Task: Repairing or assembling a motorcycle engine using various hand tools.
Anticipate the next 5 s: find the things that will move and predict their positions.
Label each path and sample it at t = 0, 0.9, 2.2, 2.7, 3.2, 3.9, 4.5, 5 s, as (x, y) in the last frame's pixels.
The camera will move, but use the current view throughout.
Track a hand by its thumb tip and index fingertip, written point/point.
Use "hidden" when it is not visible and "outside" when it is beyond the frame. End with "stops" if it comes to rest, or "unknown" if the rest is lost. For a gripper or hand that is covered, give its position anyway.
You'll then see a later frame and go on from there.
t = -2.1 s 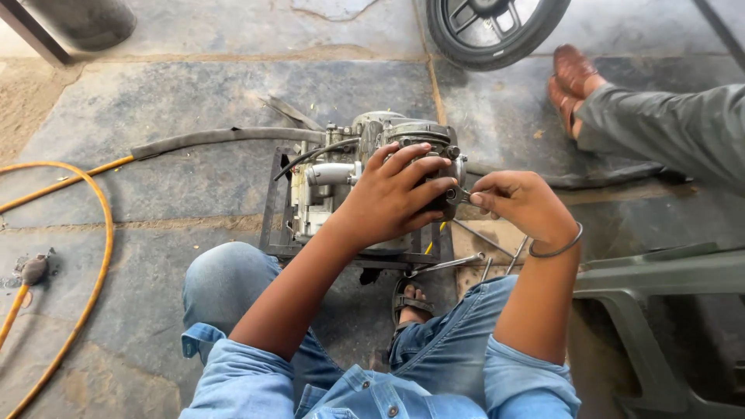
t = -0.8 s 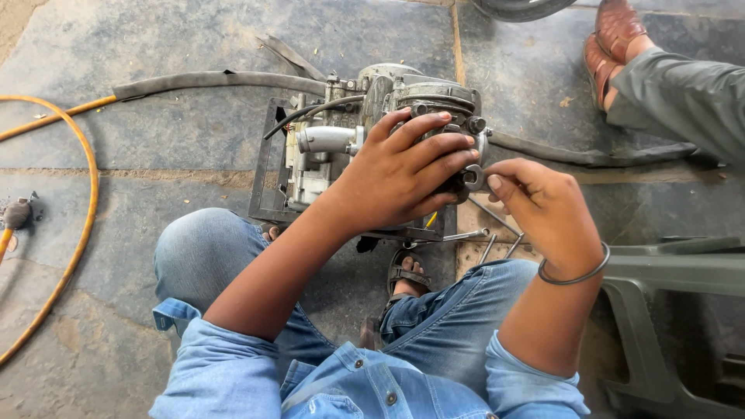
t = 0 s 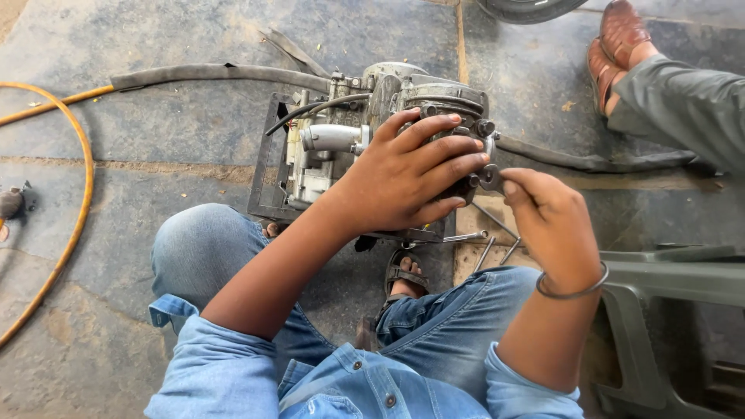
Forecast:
steel double open-end wrench: (508, 189) (412, 297) (521, 192) (464, 235) (532, 202) (477, 231) (526, 178) (463, 216)
left hand: (463, 201)/(484, 154) (445, 182)/(484, 147) (446, 191)/(489, 154) (447, 193)/(489, 158) (452, 200)/(486, 160) stops
right hand: (513, 187)/(512, 174) (429, 281)/(415, 286) (538, 205)/(531, 194) (467, 267)/(477, 241) (552, 209)/(541, 201) (475, 232)/(457, 229) (528, 180)/(525, 189) (464, 223)/(450, 218)

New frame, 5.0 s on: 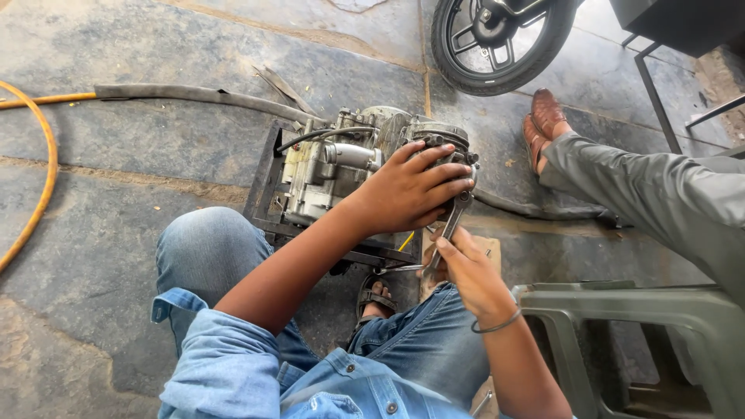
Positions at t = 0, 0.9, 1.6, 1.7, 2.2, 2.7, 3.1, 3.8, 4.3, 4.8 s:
steel double open-end wrench: (447, 234) (487, 207) (493, 225) (481, 213) (461, 240) (483, 209) (488, 199) (412, 267) (487, 216) (483, 205)
right hand: (448, 239)/(435, 235) (486, 205)/(488, 216) (503, 215)/(485, 231) (493, 210)/(483, 228) (457, 244)/(447, 249) (485, 205)/(489, 231) (480, 206)/(492, 218) (416, 254)/(404, 262) (483, 212)/(481, 222) (478, 203)/(486, 222)

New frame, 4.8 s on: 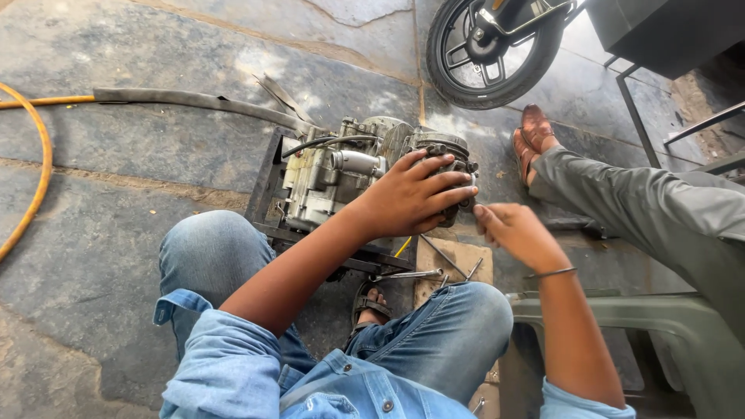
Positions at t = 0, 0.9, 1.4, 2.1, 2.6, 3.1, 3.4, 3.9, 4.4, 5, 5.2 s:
steel double open-end wrench: (481, 212) (434, 214) (441, 206) hidden hidden (490, 226) (515, 228) (495, 214) (484, 202) (492, 224) (485, 197)
left hand: (441, 217)/(473, 188) (439, 220)/(465, 192) (439, 226)/(459, 171) (487, 130)/(466, 110) (562, 255)/(566, 240) (479, 269)/(509, 277) (449, 222)/(469, 205) (444, 208)/(450, 180) (437, 209)/(443, 177) stops
right hand: (476, 209)/(483, 228) (458, 205)/(440, 207) (471, 204)/(446, 200) (481, 204)/(453, 218) (505, 215)/(476, 221) (498, 229)/(482, 228) (524, 221)/(505, 215) (503, 200)/(499, 219) (479, 193)/(495, 205) (494, 217)/(489, 234) (484, 195)/(499, 206)

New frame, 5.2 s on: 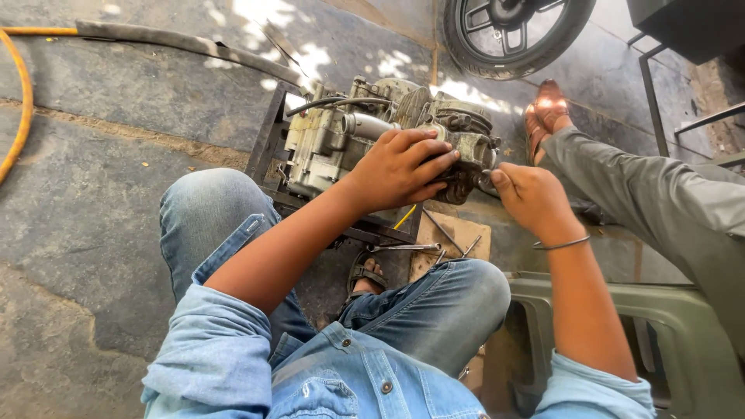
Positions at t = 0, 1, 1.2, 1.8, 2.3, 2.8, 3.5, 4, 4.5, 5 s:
steel double open-end wrench: (494, 175) (421, 261) (382, 285) (508, 253) (535, 182) (529, 171) (518, 184) (488, 189) (453, 218) (444, 183)
left hand: (440, 186)/(456, 152) (435, 191)/(454, 156) (432, 193)/(452, 158) (438, 196)/(458, 163) (436, 199)/(453, 167) (438, 190)/(454, 162) (442, 193)/(457, 164) (459, 198)/(485, 180) (458, 193)/(480, 171) (450, 188)/(476, 147)
right hand: (493, 173)/(507, 185) (417, 257)/(408, 254) (380, 295)/(372, 278) (508, 252)/(518, 254) (559, 169)/(572, 154) (558, 163)/(573, 150) (540, 172)/(557, 169) (503, 189)/(507, 188) (453, 233)/(448, 233) (445, 184)/(421, 192)

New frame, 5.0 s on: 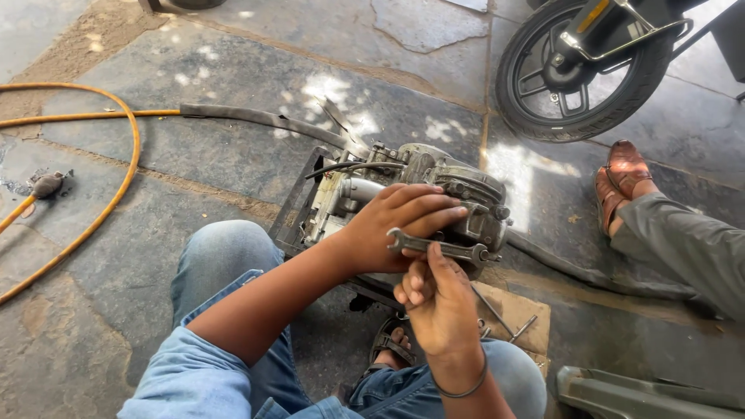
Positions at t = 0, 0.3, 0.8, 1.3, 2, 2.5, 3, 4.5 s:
steel double open-end wrench: (438, 247) (421, 319) (620, 243) (523, 261) (429, 264) (458, 305) (543, 267) (438, 262)
left hand: (442, 253)/(466, 212) (444, 253)/(457, 212) (442, 249)/(458, 211) (444, 247)/(457, 210) (441, 248)/(441, 208) (437, 257)/(432, 187) (441, 242)/(422, 168) (434, 233)/(431, 191)
right hand: (440, 248)/(411, 255) (412, 311)/(394, 305) (629, 293)/(636, 292) (553, 254)/(556, 259) (416, 274)/(409, 277) (444, 307)/(432, 303) (547, 268)/(529, 265) (464, 259)/(456, 252)

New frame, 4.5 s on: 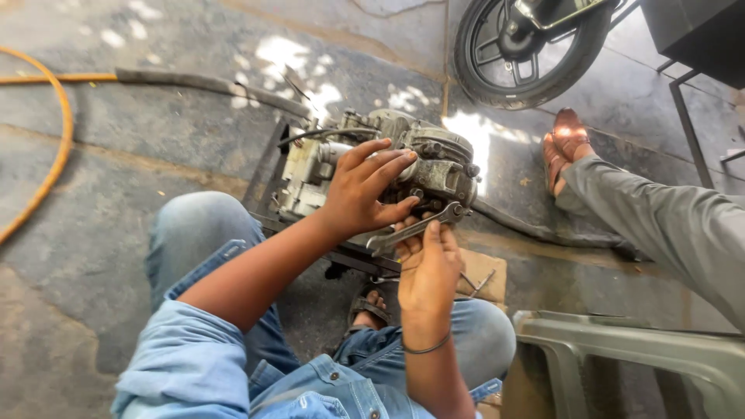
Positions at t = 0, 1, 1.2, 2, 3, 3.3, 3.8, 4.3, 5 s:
steel double open-end wrench: (417, 228) (479, 270) (489, 245) (486, 239) (398, 278) (382, 321) (471, 297) (561, 220) (529, 225)
left hand: (414, 199)/(412, 157) (357, 147)/(339, 106) (345, 136)/(334, 101) (341, 136)/(346, 120) (354, 152)/(357, 142) (357, 156)/(362, 146) (357, 150)/(360, 149) (348, 148)/(354, 146) (340, 146)/(351, 144)
right hand: (441, 224)/(433, 218) (485, 281)/(485, 272) (501, 244)/(498, 243) (485, 244)/(480, 240) (406, 273)/(387, 270) (370, 338)/(361, 325) (480, 312)/(492, 309) (596, 217)/(585, 216) (558, 223)/(546, 220)

